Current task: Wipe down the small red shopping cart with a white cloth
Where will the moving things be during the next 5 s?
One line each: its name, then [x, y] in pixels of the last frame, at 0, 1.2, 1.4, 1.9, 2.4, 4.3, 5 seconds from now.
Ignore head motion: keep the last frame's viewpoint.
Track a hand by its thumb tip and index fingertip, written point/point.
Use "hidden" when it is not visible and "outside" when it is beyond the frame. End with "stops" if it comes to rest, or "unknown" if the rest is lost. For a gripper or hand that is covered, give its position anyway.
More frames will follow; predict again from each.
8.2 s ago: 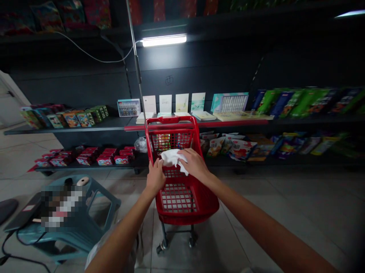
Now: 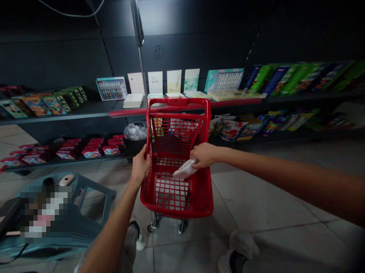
small red shopping cart: [177, 159] [199, 149] [201, 148] [204, 146] [204, 146] [199, 144] [198, 144]
white cloth: [185, 169] [187, 177] [189, 164] [245, 129] [216, 158] [220, 155] [192, 170]
left hand: [148, 154]/[149, 143] [195, 192]/[183, 196] [183, 186]/[175, 188] [181, 176]/[174, 180] [184, 174]/[176, 179] [167, 166]/[165, 168] [165, 165]/[164, 167]
right hand: [190, 160]/[194, 157] [186, 183]/[187, 179] [198, 161]/[195, 162] [245, 142]/[248, 129] [207, 165]/[207, 157] [225, 153]/[225, 149] unknown

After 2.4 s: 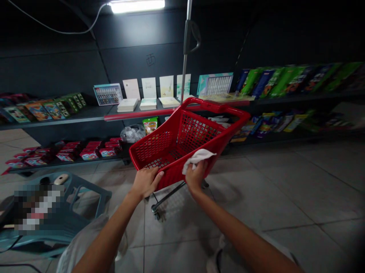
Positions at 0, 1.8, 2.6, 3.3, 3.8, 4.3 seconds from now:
white cloth: [197, 159] [200, 156] [175, 169] [153, 182] [187, 168] [213, 149]
left hand: [162, 172]/[157, 178] [148, 166]/[149, 168] [147, 164]/[148, 167] [145, 165]/[149, 164] [140, 161]/[143, 162] [146, 165]/[149, 151]
right hand: [188, 165]/[189, 157] [203, 153]/[205, 149] unknown

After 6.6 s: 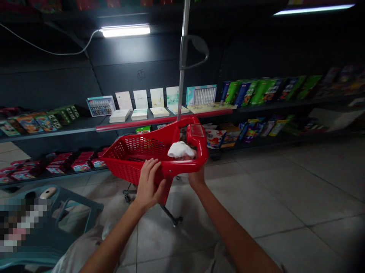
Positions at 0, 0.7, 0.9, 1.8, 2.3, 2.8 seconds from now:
small red shopping cart: [155, 157] [150, 155] [147, 154] [143, 159] [142, 159] hidden
white cloth: hidden [148, 158] [150, 155] [162, 150] [171, 147] [137, 175]
left hand: [163, 180]/[161, 163] [150, 182]/[150, 176] [145, 185]/[147, 178] [124, 192]/[131, 185] [127, 193]/[133, 183] unknown

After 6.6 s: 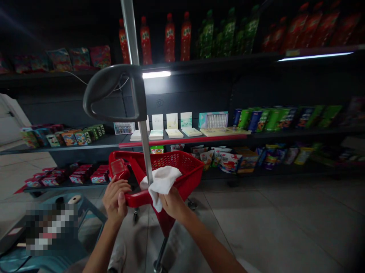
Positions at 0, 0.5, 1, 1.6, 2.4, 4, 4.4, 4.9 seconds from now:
small red shopping cart: [157, 178] [160, 181] [165, 182] [167, 181] [164, 172] stops
white cloth: [161, 183] [171, 176] [160, 183] [192, 179] [178, 185] [153, 227] [165, 205] [179, 230]
left hand: [124, 194]/[132, 193] [143, 189]/[142, 179] [141, 183]/[142, 176] [143, 182]/[141, 174] unknown
right hand: [158, 192]/[150, 186] [171, 184]/[166, 175] [155, 194]/[153, 188] [194, 168]/[188, 167] [178, 161]/[171, 160] [159, 221]/[156, 210] [169, 187]/[170, 193] [166, 204]/[163, 204]

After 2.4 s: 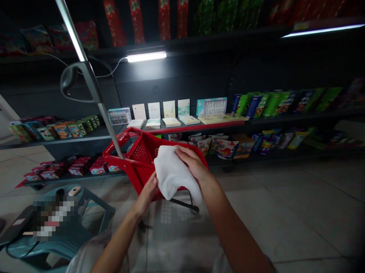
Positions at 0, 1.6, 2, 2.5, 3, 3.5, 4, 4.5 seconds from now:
small red shopping cart: [151, 163] [151, 163] [151, 163] [151, 163] [151, 163] [151, 163] [159, 164] [160, 162]
white cloth: [174, 173] [151, 213] [161, 193] [176, 214] [168, 220] [160, 199] [196, 164] [164, 161]
right hand: [174, 149]/[167, 148] [156, 207]/[153, 198] [165, 175]/[167, 181] [163, 191]/[160, 191] [166, 188]/[164, 185] [166, 189]/[161, 182] [196, 168]/[190, 160] [169, 170]/[161, 160]

